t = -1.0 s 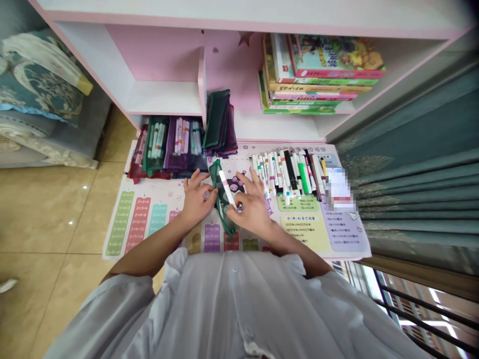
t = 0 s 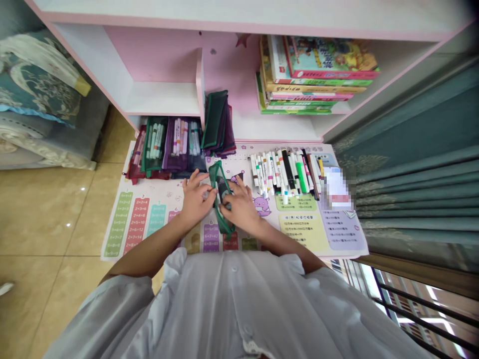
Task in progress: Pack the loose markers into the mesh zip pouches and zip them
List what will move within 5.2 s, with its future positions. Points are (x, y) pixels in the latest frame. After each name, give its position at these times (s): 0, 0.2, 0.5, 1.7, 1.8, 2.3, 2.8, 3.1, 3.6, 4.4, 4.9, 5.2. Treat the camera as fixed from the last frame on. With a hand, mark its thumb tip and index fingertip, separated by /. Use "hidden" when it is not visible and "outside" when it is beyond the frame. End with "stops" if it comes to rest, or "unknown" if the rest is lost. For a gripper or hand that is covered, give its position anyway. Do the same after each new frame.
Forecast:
white marker: hidden (253, 165) (255, 170) (219, 195) (219, 195) hidden hidden hidden hidden hidden hidden hidden
white marker with green band: hidden hidden hidden hidden hidden (250, 167) (250, 167) (250, 169) (227, 188) hidden hidden hidden
right hand: (221, 204)/(224, 207) (237, 186)/(237, 192) (261, 177)/(263, 180) (223, 206)/(226, 209) (222, 206)/(225, 208) (243, 183)/(243, 188) (255, 182)/(259, 186) (255, 184)/(257, 188) (231, 203)/(235, 207) (233, 187)/(235, 192) (243, 182)/(246, 183) (241, 185)/(244, 188)

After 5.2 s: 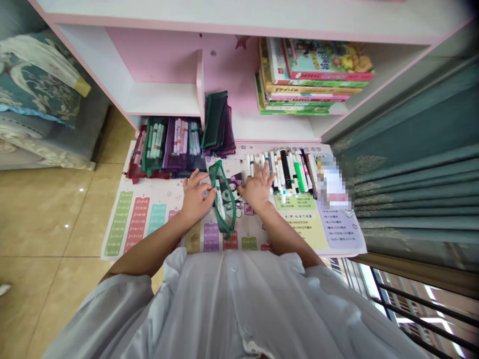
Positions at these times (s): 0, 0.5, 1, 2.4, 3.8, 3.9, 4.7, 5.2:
white marker with gray tip: (249, 167) (227, 185) (221, 196) hidden hidden hidden hidden hidden
white marker: hidden (249, 164) (249, 164) (245, 170) (222, 190) (223, 193) hidden hidden
white marker with black band: hidden hidden hidden hidden (251, 170) (251, 170) (244, 171) (239, 175)
right hand: (241, 185)/(244, 187) (232, 201)/(237, 206) (225, 208)/(228, 212) (243, 183)/(248, 185) (222, 199)/(228, 202) (229, 190)/(233, 194) (246, 183)/(250, 183) (241, 190)/(246, 195)

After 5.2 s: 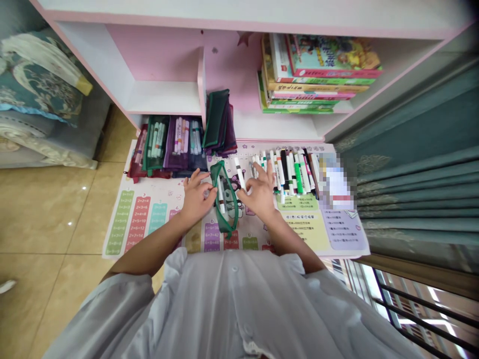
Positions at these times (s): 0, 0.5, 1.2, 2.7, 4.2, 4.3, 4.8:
white marker with black band: (240, 175) (229, 188) (225, 193) stops
white and gray marker: hidden hidden (253, 174) (247, 174) (229, 183) (229, 183) hidden
right hand: (242, 190)/(247, 195) (234, 204)/(239, 208) (225, 205)/(230, 209) (249, 186)/(251, 189) (235, 185)/(237, 189) (237, 184)/(241, 185) (241, 185)/(244, 186)

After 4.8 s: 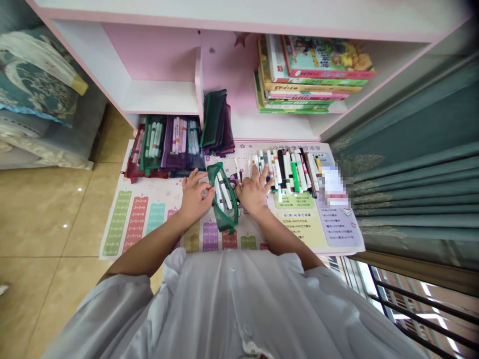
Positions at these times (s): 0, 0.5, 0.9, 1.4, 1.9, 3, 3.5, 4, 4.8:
green mesh zip pouch: (224, 198) (222, 198) (219, 198) (219, 199) (221, 198) (218, 198) (218, 199) (221, 198) (205, 206)
slim white marker: (238, 171) (228, 181) (222, 195) (222, 193) (223, 196) hidden hidden hidden hidden
white marker with dark band: hidden hidden hidden (251, 172) (250, 170) (222, 188) (221, 191) (221, 194) hidden
left hand: (212, 188)/(211, 193) (211, 188)/(210, 192) (206, 189)/(207, 190) (205, 188)/(207, 190) (205, 189)/(206, 190) (204, 188)/(206, 190) (205, 189)/(206, 190) (204, 189)/(205, 190) (198, 190)/(204, 190)
right hand: (239, 184)/(241, 185) (233, 198)/(237, 203) (226, 207)/(229, 210) (223, 201)/(227, 204) (249, 183)/(252, 183) (224, 206)/(227, 208) (221, 204)/(225, 207) (232, 191)/(227, 191) (227, 181)/(224, 183)

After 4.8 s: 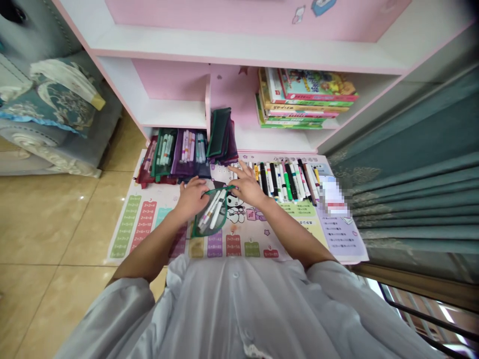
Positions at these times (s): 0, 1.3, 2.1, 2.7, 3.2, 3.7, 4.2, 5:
green mesh zip pouch: (211, 211) (216, 198) stops
left hand: (205, 196)/(211, 196) (211, 199)/(214, 197) (243, 197)/(238, 202) (236, 199)/(233, 204) (234, 198)/(231, 204) (232, 198)/(230, 204) (230, 197)/(227, 203) (227, 196)/(224, 202)
right hand: (232, 188)/(229, 190) (239, 202)/(243, 204) (241, 202)/(245, 208) stops

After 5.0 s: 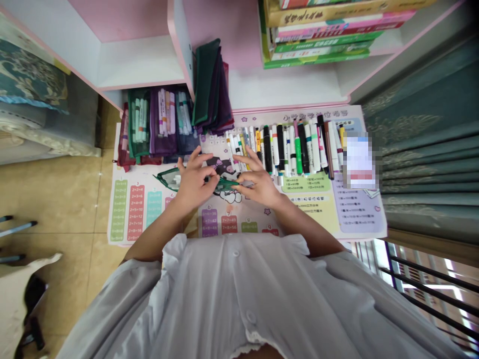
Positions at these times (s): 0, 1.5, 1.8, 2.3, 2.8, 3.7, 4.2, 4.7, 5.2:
green mesh zip pouch: (199, 182) (202, 182) (203, 182) (207, 183) (209, 183) (217, 183) stops
left hand: (216, 176)/(213, 184) (209, 174)/(207, 182) (210, 176)/(208, 183) (214, 179)/(211, 187) (212, 178)/(210, 187) (206, 177)/(205, 185) (203, 176)/(202, 185) (200, 177)/(200, 183) (197, 176)/(197, 184)
right hand: (233, 185)/(241, 188) (235, 184)/(243, 185) (238, 183)/(245, 184) (241, 183)/(249, 184) (245, 182)/(252, 183) stops

